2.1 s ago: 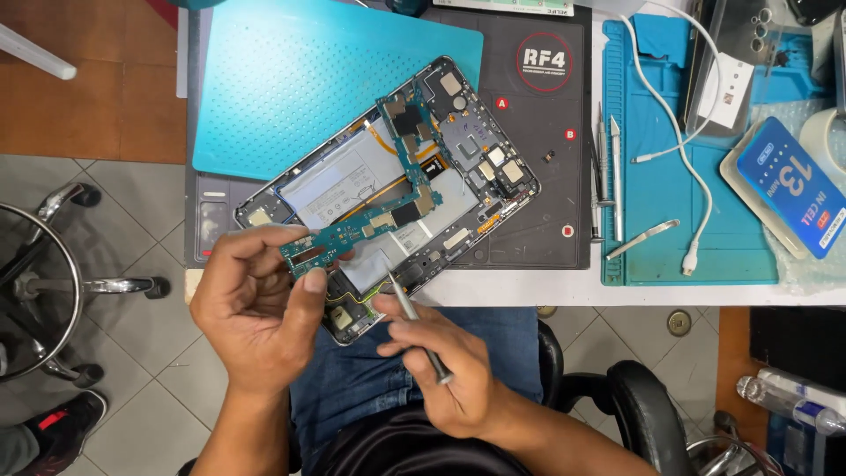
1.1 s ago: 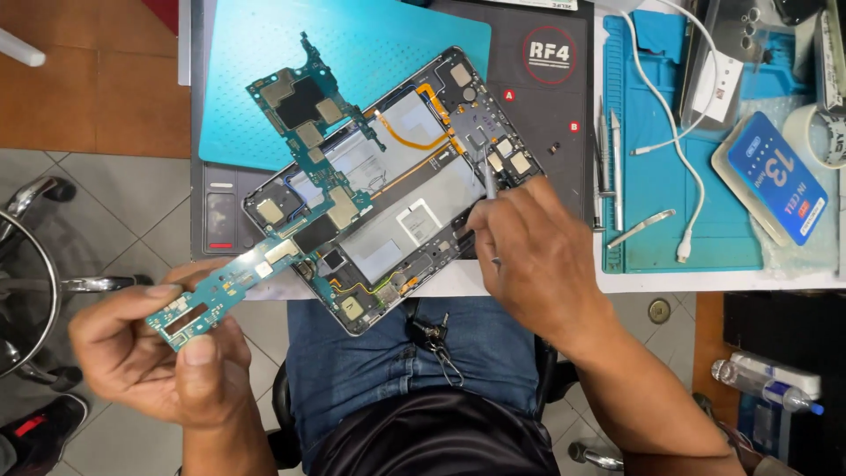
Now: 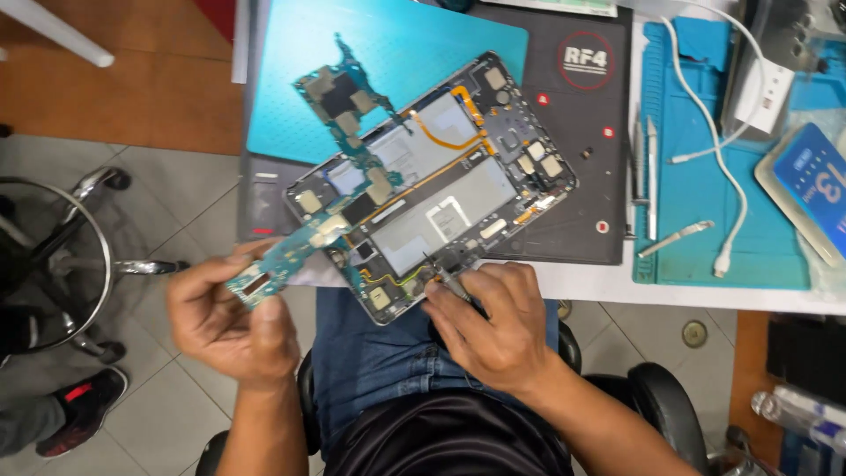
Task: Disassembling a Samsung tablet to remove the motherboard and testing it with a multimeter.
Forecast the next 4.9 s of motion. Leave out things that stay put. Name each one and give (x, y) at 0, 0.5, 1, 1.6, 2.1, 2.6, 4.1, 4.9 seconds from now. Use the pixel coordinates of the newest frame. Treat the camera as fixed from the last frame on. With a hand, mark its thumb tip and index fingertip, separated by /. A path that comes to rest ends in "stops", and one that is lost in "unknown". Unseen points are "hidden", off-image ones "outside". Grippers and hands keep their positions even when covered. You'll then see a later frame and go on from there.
teal L-shaped motherboard: (346, 205) (313, 206) (329, 196) (438, 221) (440, 199) (440, 195) (440, 195) (599, 214)
opened tablet chassis: (431, 188) (441, 196) (627, 162) (731, 32) outside (654, 4) (663, 30) (663, 30)
precision screwdriver: (456, 287) (456, 305) (714, 328) (801, 97) outside outside (731, 234) (731, 234)
teal dotted silicone mat: (377, 82) (377, 82) (377, 82) (377, 82) (377, 82) (377, 82) (400, 99) (404, 129)
left hand: (267, 303)/(237, 272) (238, 311)/(203, 278) (251, 284)/(219, 258) (350, 278)/(336, 244) (352, 231)/(347, 207) (351, 222)/(340, 184) (393, 185)/(393, 161) (397, 191)/(405, 205)
right hand: (425, 298)/(432, 286) (430, 301)/(429, 292) (617, 322)/(649, 306) (731, 124)/(726, 134) (662, 32)/(658, 26) (609, 34)/(610, 22) (524, 265)/(535, 243) (681, 224)/(666, 213)

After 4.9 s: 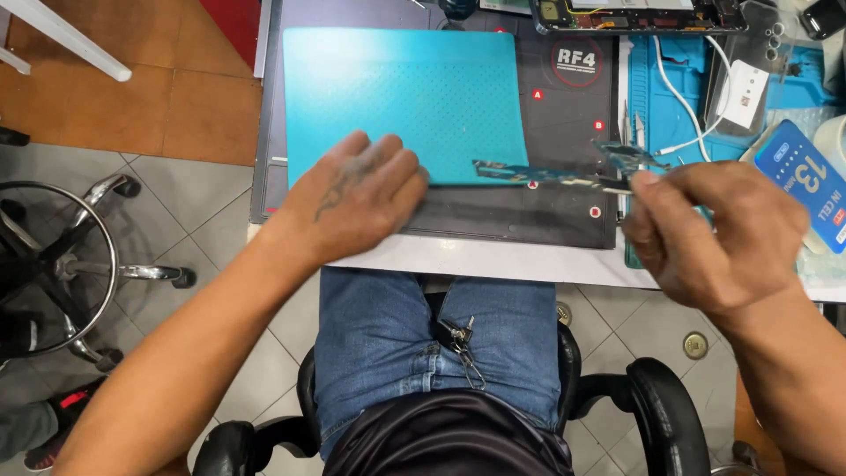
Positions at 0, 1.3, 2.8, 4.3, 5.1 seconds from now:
teal L-shaped motherboard: (582, 172) (580, 176) (642, 225) (523, 155) (427, 185)
teal dotted silicone mat: (403, 106) (420, 152) (385, 139) (412, 137) (405, 138)
left hand: (397, 169)/(404, 183) (413, 201)/(414, 221) (449, 224)/(373, 108) (426, 253)/(384, 161) (363, 233)/(317, 186)
right hand: (659, 185)/(645, 175) (652, 199)/(655, 167) (706, 246)/(714, 217) (589, 171)/(591, 148) (448, 239)/(456, 219)

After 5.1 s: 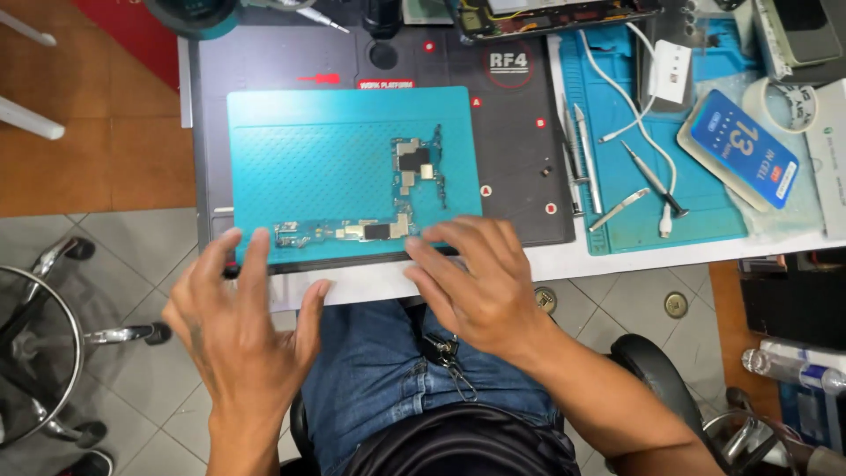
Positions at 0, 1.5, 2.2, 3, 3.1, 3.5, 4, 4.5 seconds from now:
desk drawer: hidden (701, 253) (672, 284) (696, 300) (699, 289) (705, 283) (696, 276) (696, 245)
left hand: (321, 274)/(263, 236) (202, 284)/(229, 202) (187, 321)/(198, 275) (201, 264)/(224, 229) (184, 272)/(203, 215) (165, 282)/(225, 213) (183, 286)/(232, 223) (155, 337)/(218, 281)
right hand: (408, 266)/(411, 245) (677, 292)/(646, 254) (683, 389)/(656, 340) (690, 423)/(661, 363) (684, 421)/(659, 360) (671, 421)/(659, 359) (665, 429)/(644, 365) (569, 378)/(531, 355)

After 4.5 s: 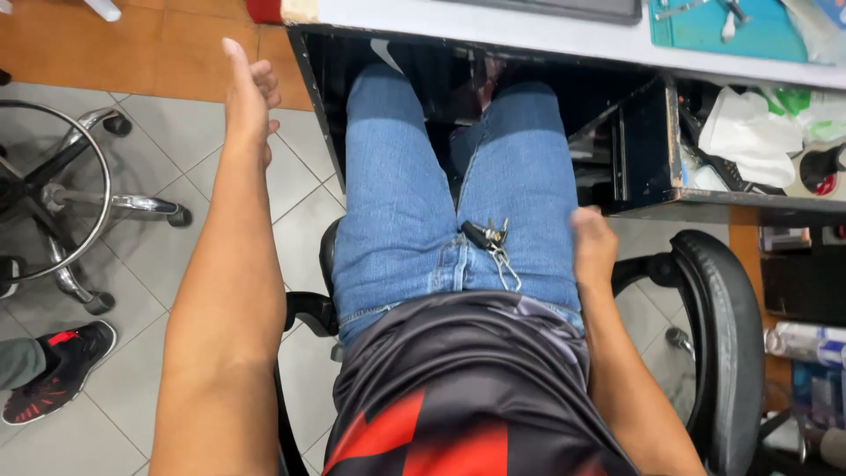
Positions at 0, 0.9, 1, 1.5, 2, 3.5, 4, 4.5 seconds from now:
black digital multimeter: hidden hidden hidden hidden hidden (287, 31) outside outside
test probe with red lead: hidden hidden hidden hidden (524, 170) (760, 188) hidden hidden
left hand: (222, 44)/(273, 61) (275, 37)/(291, 34) (269, 34)/(293, 31) (268, 30)/(291, 28) (349, 83)/(345, 89) outside outside outside
right hand: (607, 215)/(565, 210) outside outside (501, 95)/(495, 97) (524, 141)/(525, 134) (805, 137)/(788, 154) unknown

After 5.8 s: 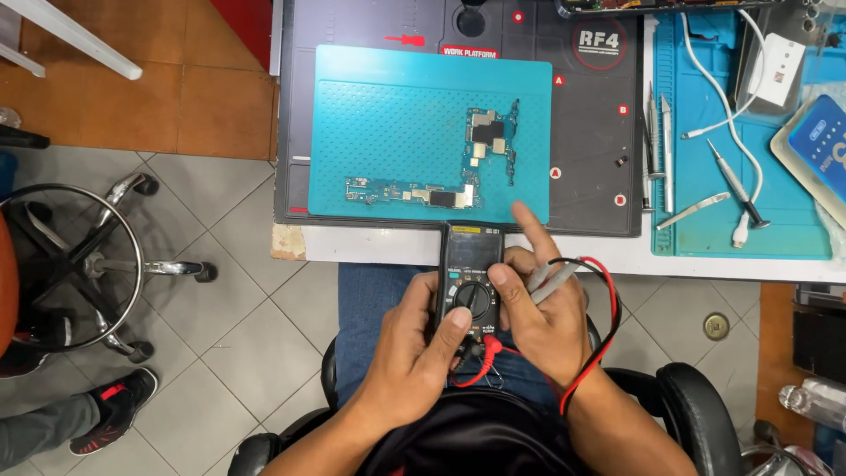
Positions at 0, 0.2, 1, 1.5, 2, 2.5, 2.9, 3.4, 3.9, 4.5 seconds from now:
black digital multimeter: (472, 282) (465, 273) (459, 270) (462, 272) (461, 272) (454, 271) (459, 275) (440, 271) (325, 192) (364, 75)
test probe with red lead: (555, 282) (556, 279) (557, 272) (562, 272) (558, 272) (577, 276) (551, 268) (616, 290) (665, 324) (659, 359)
test probe with black lead: (542, 275) (542, 272) (547, 266) (549, 267) (546, 267) (565, 269) (540, 265) (613, 279) (677, 326) (652, 351)
left hand: (463, 310)/(466, 294) (459, 297)/(467, 285) (452, 291)/(460, 278) (449, 294)/(457, 276) (449, 296)/(458, 280) (440, 291)/(453, 281) (444, 298)/(458, 279) (417, 292)/(442, 280) (296, 206)/(317, 171) (328, 71)/(307, 53)
right hand: (496, 268)/(504, 213) (500, 262)/(502, 206) (501, 255)/(502, 203) (497, 259)/(506, 211) (489, 259)/(502, 214) (507, 261)/(524, 218) (481, 264)/(497, 212) (559, 259)/(557, 239) (694, 320)/(660, 272) (642, 339)/(628, 305)

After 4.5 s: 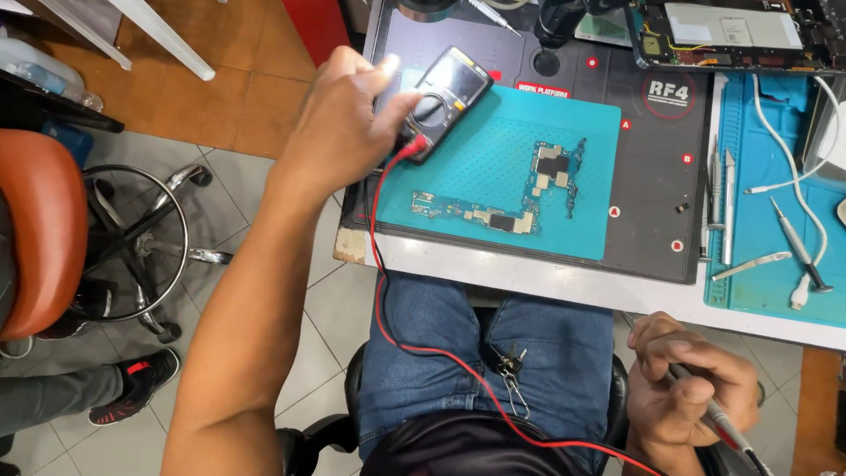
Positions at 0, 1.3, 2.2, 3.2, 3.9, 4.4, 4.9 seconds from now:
black digital multimeter: (439, 103) (427, 116) stops
test probe with red lead: (714, 413) (411, 333) (380, 376) (768, 336) (784, 400) outside (585, 407)
test probe with black lead: (707, 403) (662, 381) (694, 389) outside outside (596, 446) hidden
left hand: (414, 98)/(394, 79) (418, 283)/(404, 280) (411, 323)/(413, 322) (465, 394)/(462, 343) (596, 411)/(614, 357) (511, 417)/(485, 427) outside
right hand: (698, 389)/(682, 353) (660, 338)/(665, 330) (688, 391)/(710, 362) outside/(824, 324) outside outside (560, 413)/(548, 414)

